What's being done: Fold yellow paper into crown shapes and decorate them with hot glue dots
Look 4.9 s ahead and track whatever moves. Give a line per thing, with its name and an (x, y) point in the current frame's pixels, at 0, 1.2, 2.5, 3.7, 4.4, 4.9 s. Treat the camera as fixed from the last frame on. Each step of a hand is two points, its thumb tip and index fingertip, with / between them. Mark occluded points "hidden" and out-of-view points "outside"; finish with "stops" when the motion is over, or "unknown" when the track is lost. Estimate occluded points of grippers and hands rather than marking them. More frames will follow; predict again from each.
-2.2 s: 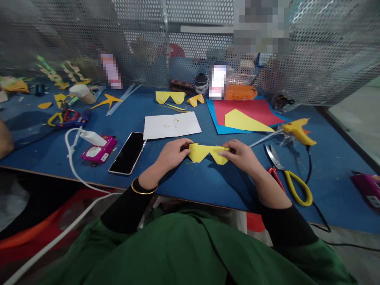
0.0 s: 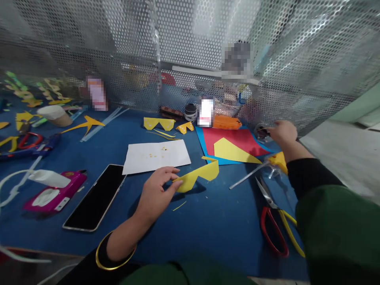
yellow folded paper glasses: (198, 174) (188, 155) (192, 156) (193, 157) (192, 158) (197, 168)
left hand: (179, 180)/(180, 183) (169, 170)/(170, 172) (172, 171)/(173, 174) (172, 172)/(173, 176) (173, 172)/(173, 176) (177, 176)/(177, 179)
right hand: (260, 116)/(271, 125) (198, 183)/(202, 187) (176, 210)/(176, 208) (185, 192)/(187, 197) (186, 196)/(188, 202) (234, 148)/(235, 148)

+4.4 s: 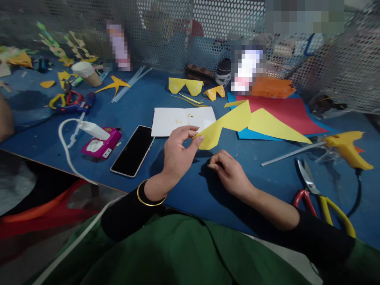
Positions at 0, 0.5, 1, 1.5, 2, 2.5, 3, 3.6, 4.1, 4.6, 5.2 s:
yellow folded paper glasses: (223, 124) (227, 136) (231, 155) (225, 158) stops
yellow hot glue gun: (347, 148) (347, 148) (347, 148) (347, 148) (347, 148) (348, 141) (340, 138) outside outside (297, 165) (290, 168)
left hand: (201, 135)/(201, 139) (206, 140)/(205, 143) (212, 152)/(214, 155) (208, 155)/(210, 157) (210, 150)/(210, 141) (205, 138)/(204, 143) (204, 138)/(204, 144) (203, 140)/(203, 146) (203, 135)/(202, 142) (179, 103)/(185, 102) (187, 115)/(188, 116)
right hand: (211, 162)/(212, 168) (279, 117)/(279, 117) unknown

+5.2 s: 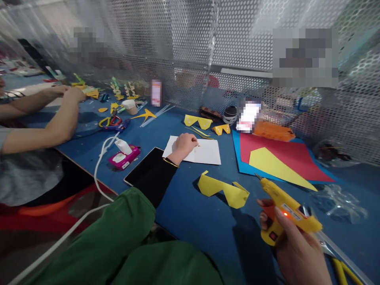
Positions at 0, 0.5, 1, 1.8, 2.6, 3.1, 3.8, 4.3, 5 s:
yellow folded paper glasses: (223, 189) (223, 189) (223, 189) (223, 189) (223, 189) (223, 189) (223, 189) (225, 188) (236, 189)
yellow hot glue gun: (286, 211) (283, 208) (280, 207) (281, 208) (282, 209) (281, 208) (290, 212) (295, 217) (285, 208)
left hand: (196, 144)/(197, 145) (196, 143)/(197, 145) (195, 143)/(197, 145) (207, 140)/(209, 139) (215, 153)/(214, 156) (211, 160)/(207, 161) (238, 223)/(235, 223) (232, 208)/(238, 209) (235, 186)/(233, 185)

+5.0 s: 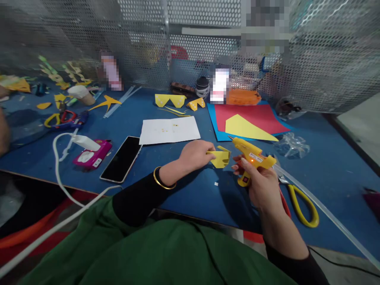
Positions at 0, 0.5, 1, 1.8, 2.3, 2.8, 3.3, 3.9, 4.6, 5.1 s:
yellow folded paper glasses: (215, 158) (200, 151) (197, 153) (194, 151) stops
yellow hot glue gun: (251, 158) (239, 133) (248, 136) (234, 152) stops
left hand: (214, 155)/(212, 155) (206, 147)/(201, 146) (207, 143)/(206, 145) (200, 136)/(204, 140) stops
right hand: (240, 158)/(240, 156) (224, 138)/(229, 134) (231, 143)/(230, 140) (219, 158)/(218, 156) (220, 157)/(220, 158) (219, 156)/(221, 158) (218, 157)/(222, 159) (220, 157)/(223, 161) stops

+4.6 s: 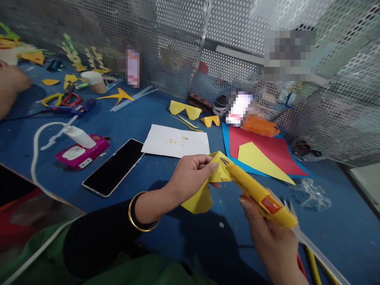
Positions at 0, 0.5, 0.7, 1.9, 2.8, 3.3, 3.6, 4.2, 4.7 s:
yellow hot glue gun: (261, 196) (261, 195) (259, 197) (306, 209) (331, 186) (321, 186) (377, 190) (322, 192) (325, 199)
left hand: (221, 165)/(223, 170) (221, 164)/(223, 170) (221, 165)/(224, 168) (223, 168)/(220, 172) (218, 160)/(216, 163) (219, 162)/(219, 162) (219, 161)/(219, 163) stops
right hand: (242, 198)/(243, 204) (242, 198)/(242, 203) (240, 199)/(243, 204) (274, 207)/(258, 195) (323, 192)/(332, 198) (314, 192)/(318, 196) (365, 192)/(353, 188) (324, 192)/(326, 205) (279, 212)/(275, 206)

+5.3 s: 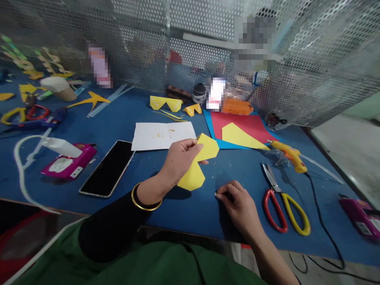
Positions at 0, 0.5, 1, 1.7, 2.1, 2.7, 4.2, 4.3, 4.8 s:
small white square gem: (216, 195) (230, 166) (216, 145) hidden hidden hidden hidden hidden hidden
left hand: (205, 146)/(208, 147) (209, 148)/(211, 150) (209, 149)/(212, 154) (211, 151)/(215, 154) (211, 151)/(214, 155) (212, 152)/(215, 155) (208, 151)/(211, 154) stops
right hand: (218, 191)/(218, 195) (231, 164)/(232, 168) (219, 145)/(218, 148) (214, 146)/(215, 150) (214, 146)/(216, 149) (214, 146)/(216, 148) (214, 157)/(208, 148) (213, 157)/(208, 148) (221, 156)/(217, 144)

